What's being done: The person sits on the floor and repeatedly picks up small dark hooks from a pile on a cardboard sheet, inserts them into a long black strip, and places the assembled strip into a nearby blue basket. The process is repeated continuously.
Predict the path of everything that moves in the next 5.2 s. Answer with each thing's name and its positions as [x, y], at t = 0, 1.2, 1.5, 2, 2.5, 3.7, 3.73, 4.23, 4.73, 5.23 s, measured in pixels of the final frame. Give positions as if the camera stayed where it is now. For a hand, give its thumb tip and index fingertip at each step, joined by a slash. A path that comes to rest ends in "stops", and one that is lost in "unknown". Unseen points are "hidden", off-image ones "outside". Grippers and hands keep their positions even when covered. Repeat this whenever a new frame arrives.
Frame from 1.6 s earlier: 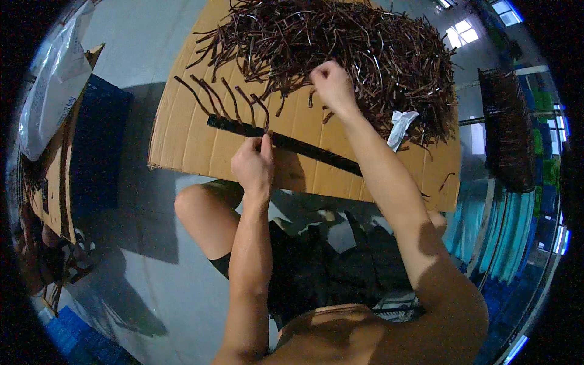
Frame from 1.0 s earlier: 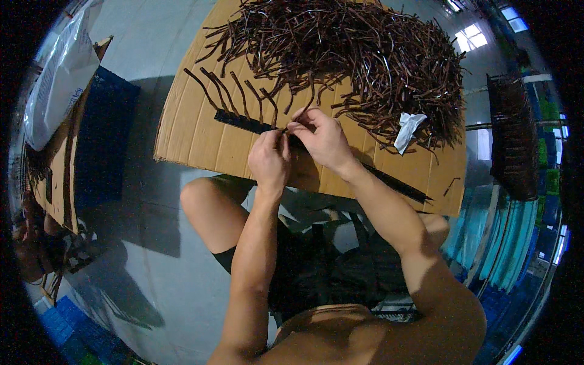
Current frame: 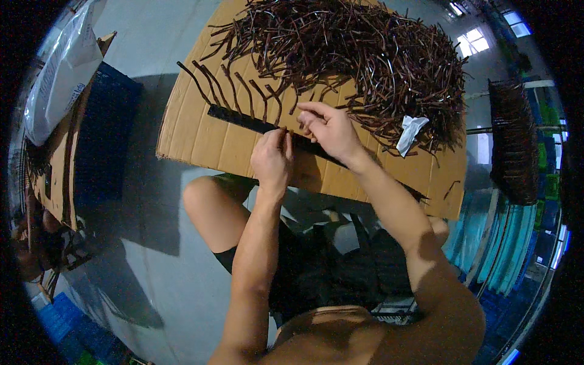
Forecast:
long black strip: [305, 144] [297, 141] [299, 141] [297, 141] [297, 141] [298, 141] [298, 142] [295, 142] [289, 136] [290, 137]
curved dark brown hook: [264, 98] [245, 94] [246, 92] [244, 93] [243, 91] [237, 91] [237, 92] [237, 92] [223, 84] [217, 84]
curved dark brown hook: [278, 102] [260, 98] [262, 95] [258, 96] [258, 96] [251, 94] [251, 95] [251, 94] [236, 86] [231, 87]
curved dark brown hook: [308, 120] [277, 102] [278, 99] [276, 100] [274, 100] [268, 97] [268, 98] [269, 99] [253, 90] [246, 89]
curved dark brown hook: hidden [295, 100] [309, 100] [305, 103] [294, 108] [284, 101] [284, 102] [284, 102] [268, 92] [261, 90]
curved dark brown hook: hidden hidden hidden hidden hidden [317, 104] [316, 105] [294, 110] [282, 100] [274, 98]
right hand: [302, 115]/[301, 109] [299, 94]/[304, 96] [296, 112]/[310, 103] [291, 118]/[292, 111] [286, 126]/[286, 119] [297, 124]/[301, 117] [297, 125]/[300, 118] [292, 131]/[293, 124] [292, 95]/[298, 92] [296, 111]/[299, 102]

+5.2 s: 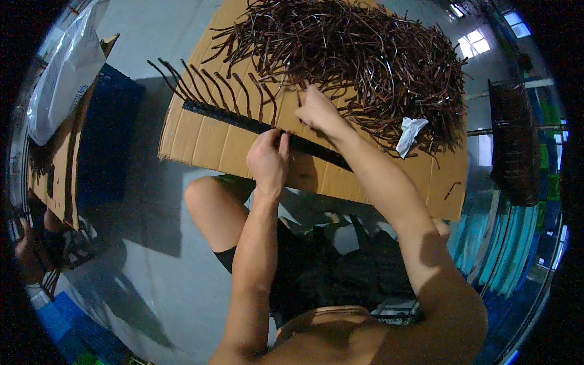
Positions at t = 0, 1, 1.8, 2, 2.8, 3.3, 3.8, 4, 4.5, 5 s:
long black strip: [288, 140] [289, 140] [279, 135] [272, 135] [268, 132] [261, 131] [264, 130] [261, 128] [259, 130] [255, 129]
curved dark brown hook: [217, 88] [219, 89] [204, 83] [200, 85] [201, 86] [188, 86] hidden hidden hidden hidden
curved dark brown hook: [231, 90] [232, 90] [217, 85] [214, 88] [213, 88] [199, 87] hidden hidden hidden hidden
curved dark brown hook: [245, 92] [248, 94] [232, 88] [229, 90] [228, 90] [213, 88] hidden hidden hidden hidden
curved dark brown hook: [260, 93] [263, 94] [246, 88] [242, 90] [243, 90] [227, 89] [229, 84] hidden hidden hidden
curved dark brown hook: [273, 101] [276, 104] [259, 96] [255, 97] [256, 98] [240, 97] [242, 92] [239, 95] [232, 93] [227, 93]
curved dark brown hook: [299, 99] [305, 110] [272, 100] [269, 101] [269, 102] [254, 98] [255, 94] [252, 97] [246, 96] [240, 95]
curved dark brown hook: hidden hidden hidden [299, 101] [302, 114] [267, 103] [269, 98] [265, 101] [259, 99] [253, 98]
curved dark brown hook: hidden hidden hidden hidden hidden hidden [298, 103] [302, 105] [276, 105] [271, 104]
right hand: [295, 114]/[298, 105] [293, 129]/[290, 125] [295, 92]/[294, 88] [291, 116]/[291, 110] [288, 128]/[289, 123] [266, 95]/[270, 98] [289, 121]/[290, 110] [287, 125]/[287, 118] [299, 104]/[292, 98] [300, 104]/[302, 100]

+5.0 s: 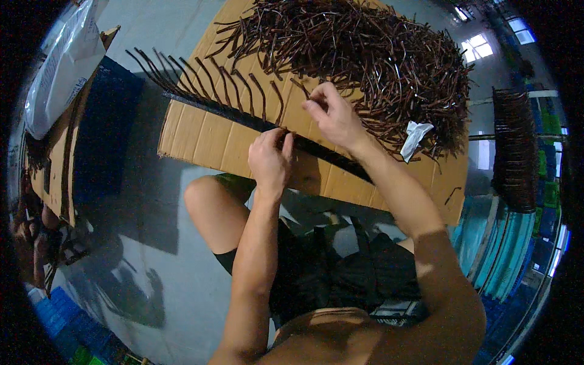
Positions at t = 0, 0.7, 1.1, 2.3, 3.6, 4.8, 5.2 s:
long black strip: [262, 126] [259, 125] [259, 124] [261, 122] [256, 124] [252, 119] [251, 119]
curved dark brown hook: [248, 89] [238, 88] [236, 81] hidden hidden hidden hidden
curved dark brown hook: [262, 93] [252, 93] [250, 86] [243, 83] hidden hidden hidden
curved dark brown hook: [280, 100] [268, 98] [266, 92] [260, 91] hidden hidden hidden
curved dark brown hook: [308, 94] [282, 104] [280, 99] [273, 96] hidden hidden hidden
curved dark brown hook: hidden hidden [310, 103] [285, 104] hidden hidden hidden
curved dark brown hook: hidden hidden hidden hidden [285, 106] [266, 98] [248, 95]
curved dark brown hook: hidden hidden hidden hidden hidden [281, 102] [262, 98]
curved dark brown hook: hidden hidden hidden hidden hidden [313, 119] [275, 101]
right hand: [310, 102]/[313, 98] [307, 104]/[306, 98] [314, 98]/[321, 87] [307, 93]/[303, 90] [314, 116]/[310, 108] [316, 115]/[315, 111] [342, 92]/[336, 86]

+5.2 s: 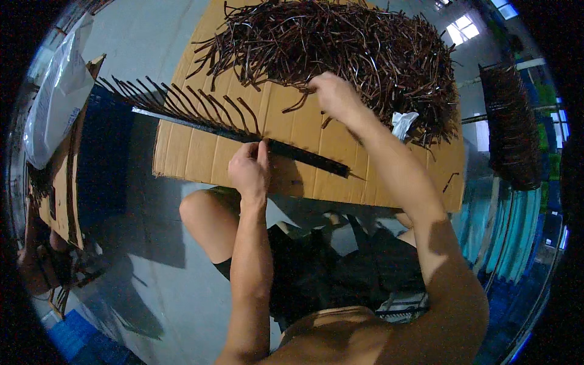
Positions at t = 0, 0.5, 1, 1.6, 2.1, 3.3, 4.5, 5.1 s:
long black strip: [232, 134] [230, 133] [227, 134] [228, 134] [225, 135] [223, 134] [218, 131] [220, 130]
curved dark brown hook: [240, 112] [230, 109] [230, 108] [222, 110] [216, 108] hidden hidden hidden
curved dark brown hook: [253, 114] [245, 109] [244, 108] [236, 111] [230, 110] hidden hidden hidden
curved dark brown hook: hidden [301, 102] [291, 123] [262, 118] [256, 118] hidden hidden hidden
curved dark brown hook: hidden hidden hidden hidden [302, 102] [276, 122] [261, 115] [263, 116]
curved dark brown hook: hidden hidden hidden hidden hidden hidden [300, 110] [277, 117]
left hand: [265, 141]/[260, 144] [276, 144]/[269, 142] [274, 143]/[272, 144] [267, 141]/[262, 142] [277, 149]/[271, 146] stops
right hand: [318, 94]/[311, 90] [306, 99]/[306, 92] [285, 130]/[284, 125] [280, 124]/[277, 119] [324, 84]/[326, 77] [279, 143]/[280, 135] [282, 137]/[284, 130] [288, 78]/[295, 66]

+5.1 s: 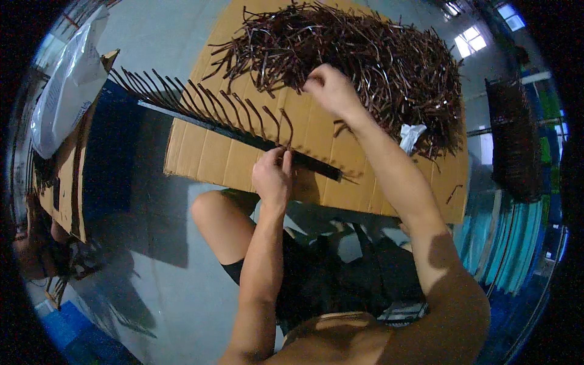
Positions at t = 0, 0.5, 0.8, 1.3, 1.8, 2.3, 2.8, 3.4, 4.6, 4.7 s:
curved dark brown hook: [276, 123] [285, 133] [285, 136] [288, 129] [288, 139] hidden hidden hidden hidden hidden
curved dark brown hook: [290, 125] [302, 136] [301, 139] [302, 131] [302, 141] [287, 140] [288, 140] hidden hidden hidden
curved dark brown hook: hidden hidden hidden hidden hidden hidden [292, 123] [315, 133] hidden hidden
left hand: [288, 151]/[281, 150] [291, 155]/[285, 154] [292, 156]/[286, 155] [292, 154]/[286, 153] [293, 164]/[287, 164] [285, 162]/[280, 160] [283, 159]/[278, 159] [291, 162]/[287, 163] [289, 167]/[285, 163] [290, 168]/[285, 164]
right hand: [302, 87]/[309, 75] [272, 59]/[300, 35] [279, 70]/[300, 40] [298, 72]/[305, 45] [326, 119]/[319, 88] [360, 95]/[357, 70] [299, 122]/[300, 119] [300, 154]/[302, 145] [291, 126]/[288, 135] [292, 129]/[290, 138]

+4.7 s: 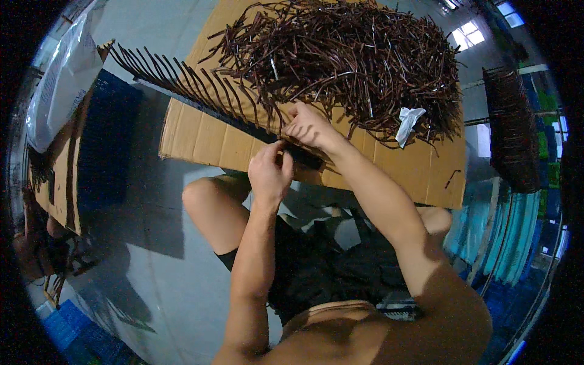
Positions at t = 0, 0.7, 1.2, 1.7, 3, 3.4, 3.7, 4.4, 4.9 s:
long black strip: [222, 117] [216, 115] [218, 115] [214, 116] [210, 112] [212, 113] [210, 112] [210, 110] [204, 110]
curved dark brown hook: [292, 108] [314, 122] [282, 119] [281, 119] hidden hidden hidden hidden hidden
curved dark brown hook: hidden hidden [353, 117] [320, 128] hidden hidden hidden hidden hidden
curved dark brown hook: hidden hidden hidden hidden [352, 104] [322, 125] [321, 129] [289, 116] [287, 116]
left hand: [286, 147]/[282, 143] [286, 148]/[283, 144] [297, 150]/[291, 145] stops
right hand: [288, 110]/[286, 118] [296, 140]/[295, 136] [354, 104]/[356, 104] [302, 142]/[303, 139] [353, 96]/[357, 95] [313, 131]/[308, 132] [308, 136]/[307, 130] [321, 89]/[322, 82] [313, 127]/[316, 124]

